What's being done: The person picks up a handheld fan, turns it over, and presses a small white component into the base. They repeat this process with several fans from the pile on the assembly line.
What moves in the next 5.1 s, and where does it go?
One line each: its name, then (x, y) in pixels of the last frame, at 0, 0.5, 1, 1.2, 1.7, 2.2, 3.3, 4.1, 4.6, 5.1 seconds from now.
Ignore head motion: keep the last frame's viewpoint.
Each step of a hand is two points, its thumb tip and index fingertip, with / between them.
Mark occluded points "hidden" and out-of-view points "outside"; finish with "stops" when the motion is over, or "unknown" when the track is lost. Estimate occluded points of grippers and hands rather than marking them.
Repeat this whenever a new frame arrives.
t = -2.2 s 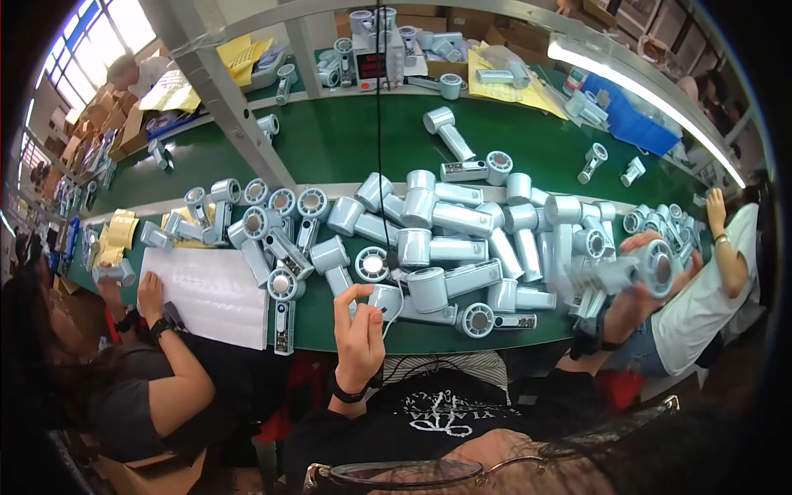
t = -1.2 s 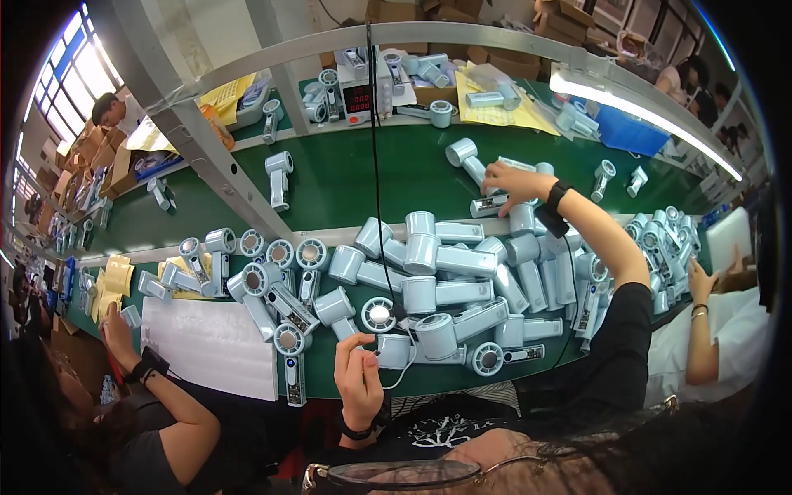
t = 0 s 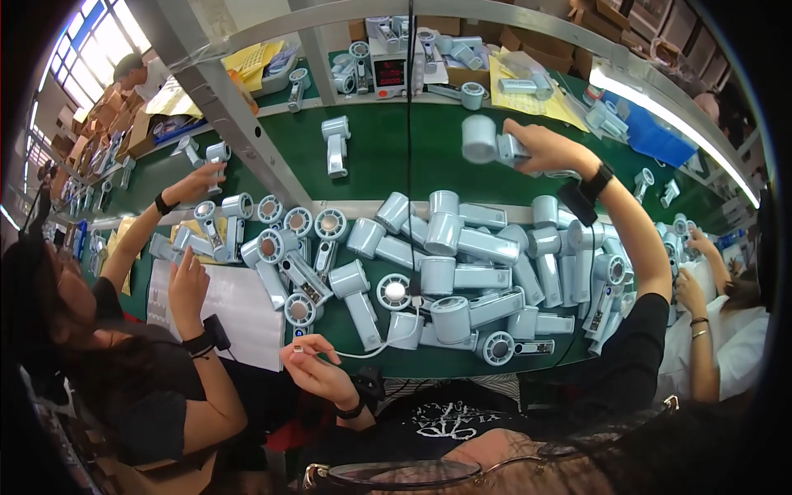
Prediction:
light blue handheld fan: (512, 148) (330, 329) (363, 288) (372, 321) (506, 417) (522, 384) (527, 352) (523, 351) (646, 345) (513, 151)
light blue handheld fan: (488, 142) (307, 316) (362, 291) (364, 280) stops
white charging cable: (371, 354) (421, 365) (416, 365) (413, 363) (445, 373) (472, 348) (438, 381) (438, 363) (417, 352) (423, 339)
left hand: (300, 348)/(318, 344) (394, 366)/(400, 365) (367, 344)/(375, 346) (381, 351)/(385, 348) (448, 372)/(440, 371) (467, 353)/(462, 352) (431, 361)/(441, 373) (442, 358)/(442, 364) (389, 341)/(391, 345) (405, 337)/(413, 338)
right hand: (522, 168)/(512, 136) (363, 288)/(331, 276) (387, 255)/(365, 257) (393, 275)/(371, 273) (464, 337)/(453, 332) (494, 331)/(488, 320) (529, 364)/(542, 308) (528, 366)/(553, 322) (696, 347)/(694, 284) (511, 125)/(533, 110)

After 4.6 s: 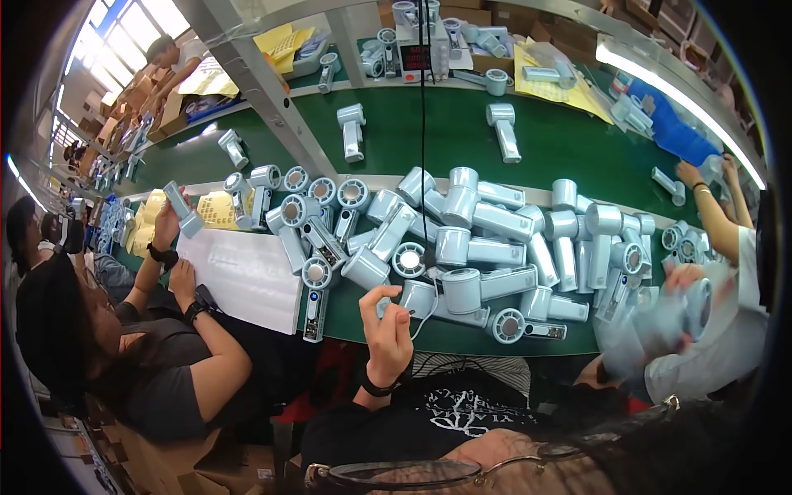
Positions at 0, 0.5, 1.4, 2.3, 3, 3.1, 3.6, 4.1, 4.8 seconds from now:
light blue handheld fan: (656, 324) (515, 116) (570, 165) stops
light blue handheld fan: (504, 131) (504, 131) (548, 124) (545, 258) (538, 278) (536, 280) (532, 317) (668, 315) (510, 133)
light blue handheld fan: (351, 131) (351, 131) (351, 131) (351, 131) (351, 131) (351, 131) (351, 131) (351, 131) (461, 134)
white charging cable: (424, 322) (431, 309) (438, 310) (442, 287) (476, 337) (473, 344) (457, 337) (435, 300) (431, 324)
left hand: (397, 307)/(400, 313) (413, 305)/(422, 307) (433, 312)/(444, 321) (489, 317)/(498, 330) (477, 334)/(487, 337) (471, 336)/(483, 340) (458, 323)/(465, 336) (425, 304)/(422, 310) (420, 307)/(420, 313)
right hand: (709, 336)/(708, 266) (526, 105)/(549, 94) (561, 132)/(534, 125) (535, 264)/(531, 240) (517, 331)/(508, 240) (523, 333)/(526, 237) (544, 345)/(577, 276) (689, 348)/(729, 270) (450, 128)/(466, 97)

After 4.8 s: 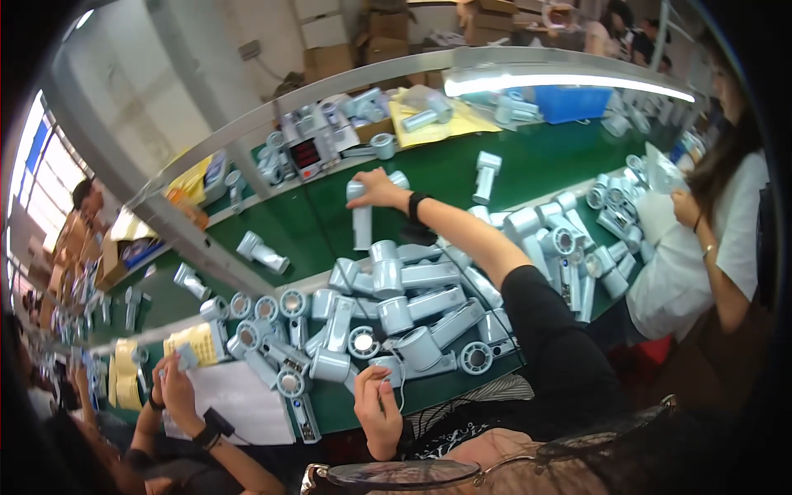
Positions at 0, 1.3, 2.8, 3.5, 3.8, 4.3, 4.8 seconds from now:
light blue handheld fan: (361, 214) (466, 291) (483, 312) (494, 345) (487, 371) (604, 302) (440, 161)
white charging cable: (402, 390) (433, 385) (452, 366) (451, 399) (434, 400) (399, 387) (399, 391)
left hand: (385, 381)/(389, 385) (479, 358)/(489, 365) (456, 367)/(462, 367) (444, 394)/(452, 395) (436, 399)/(433, 400) (371, 390)/(379, 396) (365, 385)/(378, 383)
right hand: (351, 211)/(355, 176) (491, 278)/(453, 284) (470, 349)/(461, 320) (513, 360)/(503, 285) (519, 382)/(530, 349) (638, 297)/(660, 210) (443, 149)/(470, 145)

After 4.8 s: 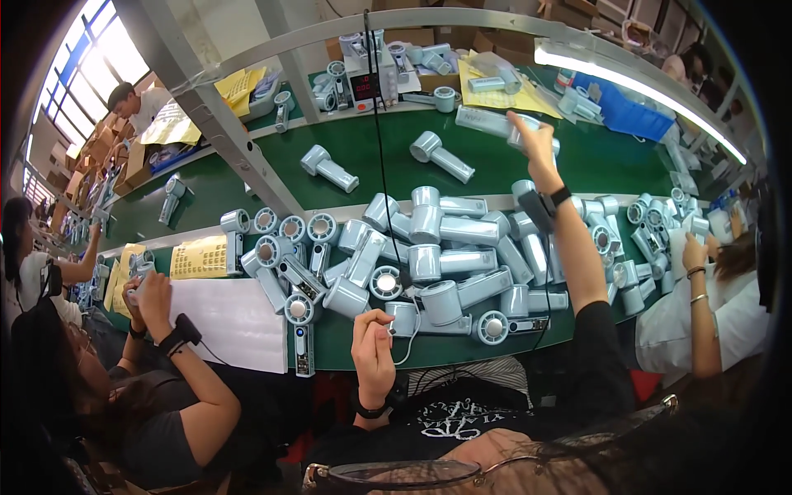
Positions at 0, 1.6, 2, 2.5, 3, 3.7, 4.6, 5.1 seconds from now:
light blue handheld fan: (505, 127) (600, 160) stops
light blue handheld fan: (441, 156) (504, 258) (517, 271) (401, 252) (384, 259) (434, 267) (541, 342) (621, 291)
light blue handheld fan: (328, 167) (328, 167) (328, 167) (328, 167) (414, 154) (524, 257) stops
white charging cable: (412, 342) (477, 315) (467, 326) (423, 359) (417, 358) (425, 361) (454, 367) (408, 341)
left hand: (380, 327)/(392, 328) (481, 319)/(490, 325) (469, 326)/(477, 332) (394, 325)/(409, 326) (380, 333)/(396, 337) (415, 342)/(426, 338) (452, 367)/(451, 369) (392, 325)/(393, 327)
right hand: (509, 117)/(535, 122) (498, 263)/(487, 247) (486, 299)/(491, 249) (441, 187)/(428, 165) (443, 167)/(431, 137) (533, 280)/(539, 249) (554, 358)/(602, 310) (682, 318)/(673, 215)

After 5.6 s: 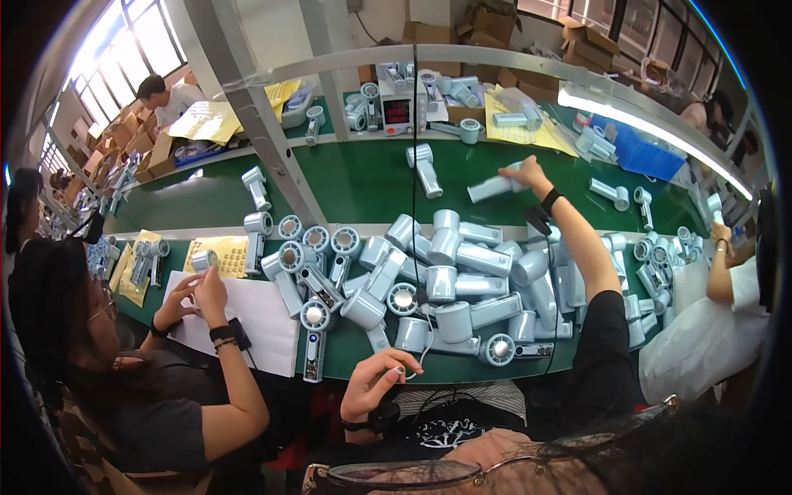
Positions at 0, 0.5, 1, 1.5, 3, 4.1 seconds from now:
light blue handheld fan: (501, 184) (636, 217) stops
light blue handheld fan: (424, 170) (439, 164) (485, 151) (528, 296) (524, 336) (687, 336)
white charging cable: (427, 348) (424, 354) (429, 356) (496, 333) (443, 352) (421, 354)
left hand: (397, 373)/(403, 379) (399, 362)/(404, 369) (427, 356)/(435, 363) (495, 337)/(492, 336) (454, 368)/(457, 380) (397, 357)/(401, 368)
right hand: (501, 168)/(525, 160) (434, 186)/(446, 162) (464, 187)/(470, 168) (504, 287)/(493, 285) (531, 352)/(554, 286) (689, 339)/(704, 291)

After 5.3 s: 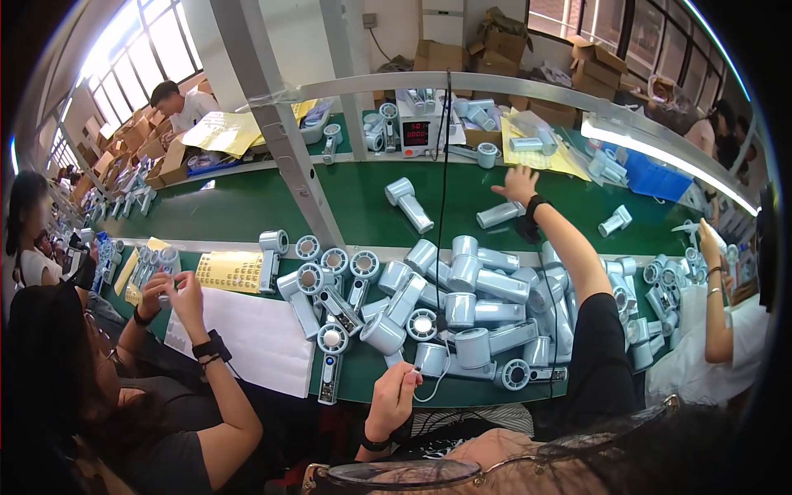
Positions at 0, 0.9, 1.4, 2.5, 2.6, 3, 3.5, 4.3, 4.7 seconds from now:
light blue handheld fan: (408, 204) (506, 229) (573, 333) (561, 325) (561, 326) (570, 345) (572, 359) (641, 363) (505, 204)
white charging cable: (436, 389) (453, 374) (516, 370) (487, 378) (487, 379) (465, 374) (474, 388) (448, 360) (453, 363)
left hand: (412, 372)/(415, 379) (452, 382)/(455, 375) (518, 373)/(515, 368) (498, 374)/(492, 371) (496, 376)/(491, 373) (493, 391)/(497, 390) (478, 387)/(481, 392) (445, 374)/(444, 376) (456, 392)/(458, 394)
right hand: (488, 192)/(510, 182) (494, 259)/(496, 244) (539, 318)/(521, 312) (521, 338)/(521, 327) (519, 342)/(521, 328) (531, 371)/(544, 319) (549, 380)/(574, 315) (682, 333)/(675, 254) (508, 187)/(530, 179)

